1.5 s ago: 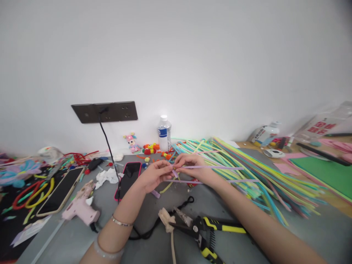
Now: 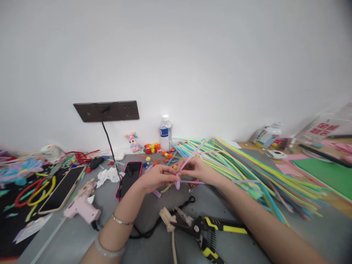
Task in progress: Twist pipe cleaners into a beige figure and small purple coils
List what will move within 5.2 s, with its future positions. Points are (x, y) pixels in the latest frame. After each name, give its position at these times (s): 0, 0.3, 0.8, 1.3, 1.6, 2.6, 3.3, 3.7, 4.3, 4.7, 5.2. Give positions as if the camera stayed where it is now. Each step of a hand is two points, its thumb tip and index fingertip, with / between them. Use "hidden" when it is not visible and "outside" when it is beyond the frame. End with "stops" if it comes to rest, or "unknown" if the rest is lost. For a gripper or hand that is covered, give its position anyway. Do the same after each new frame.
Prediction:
purple pipe cleaner coil: (178, 180) (178, 178) (176, 167) (178, 165) (178, 164) (178, 175) (173, 167) (176, 166) (175, 176) stops
left hand: (182, 180)/(178, 178) (180, 176)/(176, 175) (174, 164)/(170, 165) (177, 167)/(175, 167) (179, 167)/(176, 167) (181, 176)/(175, 174) (174, 163)/(171, 159) (176, 164)/(171, 164) (179, 173)/(172, 174) (182, 175)/(175, 177) (183, 179)/(175, 180)
right hand: (177, 176)/(177, 173) (176, 170)/(177, 171) (177, 174)/(172, 167) (178, 165)/(178, 166) (180, 162)/(181, 165) (180, 168)/(182, 168) (175, 175)/(173, 168) (177, 169)/(176, 168) (177, 171)/(176, 170) (178, 175)/(178, 174) (179, 171)/(177, 171)

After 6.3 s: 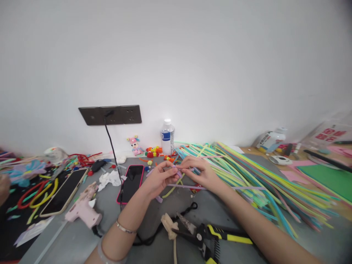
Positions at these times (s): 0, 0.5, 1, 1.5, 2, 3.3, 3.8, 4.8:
purple pipe cleaner coil: (178, 171) (178, 168) (179, 169) (181, 171) (180, 178) (178, 178) (176, 173) (176, 170)
left hand: (179, 170)/(173, 170) (179, 168)/(173, 170) (179, 170)/(177, 170) (184, 173)/(178, 174) (184, 180)/(184, 180) (183, 174)/(182, 177) (179, 168)/(176, 169) (178, 165)/(176, 169)
right hand: (182, 170)/(176, 170) (180, 170)/(178, 170) (180, 168)/(179, 171) (180, 171)/(180, 173) (182, 177)/(180, 176) (181, 169)/(181, 170) (182, 169)/(181, 170) (177, 178)/(177, 172)

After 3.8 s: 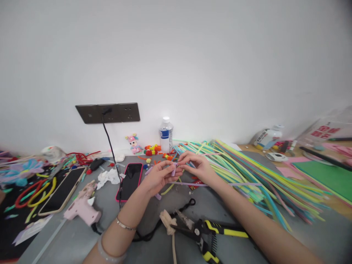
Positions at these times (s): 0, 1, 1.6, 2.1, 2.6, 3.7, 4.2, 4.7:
purple pipe cleaner coil: (174, 170) (175, 168) (160, 170) (157, 186) (156, 193) stops
left hand: (177, 165)/(175, 166) (176, 163)/(174, 166) (167, 163)/(160, 168) (157, 186)/(152, 185) (153, 187)/(159, 185) (114, 237)/(122, 221) outside (168, 228)/(165, 213)
right hand: (180, 166)/(179, 168) (175, 175)/(175, 170) (188, 157)/(180, 155) (188, 158)/(180, 156) (188, 158)/(179, 157) (198, 153)/(191, 154) outside outside

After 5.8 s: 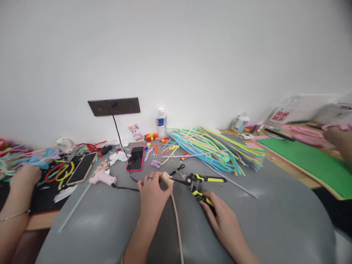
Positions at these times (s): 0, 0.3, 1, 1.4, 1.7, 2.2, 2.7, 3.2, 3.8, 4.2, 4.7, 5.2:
beige pipe cleaner figure: (167, 179) (166, 181) (164, 182) (172, 187) (168, 189) (161, 186) (161, 186) (163, 186) (165, 193) (163, 194) (169, 210) (172, 211)
black and yellow pliers: (196, 184) (196, 185) (203, 177) stops
left hand: (166, 182)/(164, 178) (166, 183)/(163, 181) (162, 187)/(161, 173) (170, 194)/(168, 175) (169, 194)/(164, 179) (162, 186)/(160, 182) (165, 188)/(156, 184) (165, 191)/(158, 180) (165, 189)/(160, 187) (163, 189)/(163, 191) (168, 203)/(171, 200) (168, 206)/(169, 200)
right hand: (203, 202)/(201, 199) (201, 203)/(201, 201) (208, 189)/(210, 188) (186, 202)/(185, 194) (185, 190)/(184, 195) (167, 198)/(167, 206) (167, 202)/(169, 207) (165, 204)/(168, 209) (170, 206)/(170, 211) (172, 209)/(171, 211) (174, 202)/(180, 205) (176, 201)/(179, 206)

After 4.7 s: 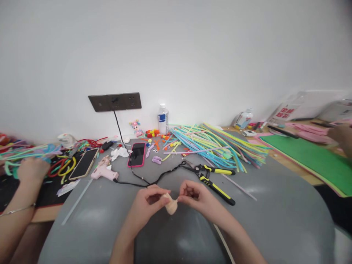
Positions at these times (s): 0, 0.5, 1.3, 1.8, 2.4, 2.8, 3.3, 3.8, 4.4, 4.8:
beige pipe cleaner figure: (171, 205) (174, 206) (172, 187) (178, 199) (177, 197) (170, 186) (185, 219) (168, 183) (168, 184) (181, 192)
left hand: (169, 198)/(172, 195) (170, 200)/(171, 195) (168, 188)/(165, 185) (174, 200)/(177, 194) (172, 196)/(170, 189) (167, 189)/(166, 184) (182, 217)/(182, 208) (165, 187)/(169, 183) (164, 187)/(169, 184) (179, 193)/(176, 196)
right hand: (175, 197)/(182, 200) (178, 196)/(181, 201) (172, 193)/(175, 202) (184, 198)/(185, 203) (177, 196)/(177, 204) (176, 200)/(180, 211) (185, 207)/(191, 214) (181, 185)/(178, 192) (182, 189)/(182, 195) (182, 195)/(186, 202)

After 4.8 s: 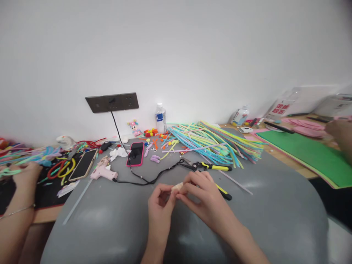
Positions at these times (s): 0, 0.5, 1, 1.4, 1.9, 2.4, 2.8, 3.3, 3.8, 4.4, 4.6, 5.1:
beige pipe cleaner figure: (178, 188) (182, 208) (177, 192) (177, 201) (175, 201) (173, 192) (173, 194) (171, 197) (151, 195) (105, 213) (110, 209) (126, 185)
pink hot glue gun: (103, 172) (103, 172) (103, 172) (103, 172) (103, 172) (103, 172) (103, 172) (103, 172) (103, 172) (99, 170) (107, 154) (165, 165)
left hand: (176, 190)/(174, 193) (178, 197)/(178, 199) (181, 203)/(174, 182) (184, 218)/(175, 189) (176, 219)/(174, 187) (172, 198)/(171, 187) (173, 202)/(173, 189) (174, 201)/(174, 192) (153, 198)/(148, 186) (106, 217)/(103, 206) (112, 212)/(110, 205) (127, 187)/(121, 179)
right hand: (179, 191)/(183, 198) (174, 199)/(181, 201) (178, 184)/(182, 190) (178, 195)/(174, 194) (180, 196)/(169, 192) (176, 189)/(175, 192) (175, 190)/(175, 194) (172, 189)/(175, 197) (162, 168)/(160, 175) (102, 179)/(104, 168) (108, 160)/(109, 162) (167, 172)/(162, 180)

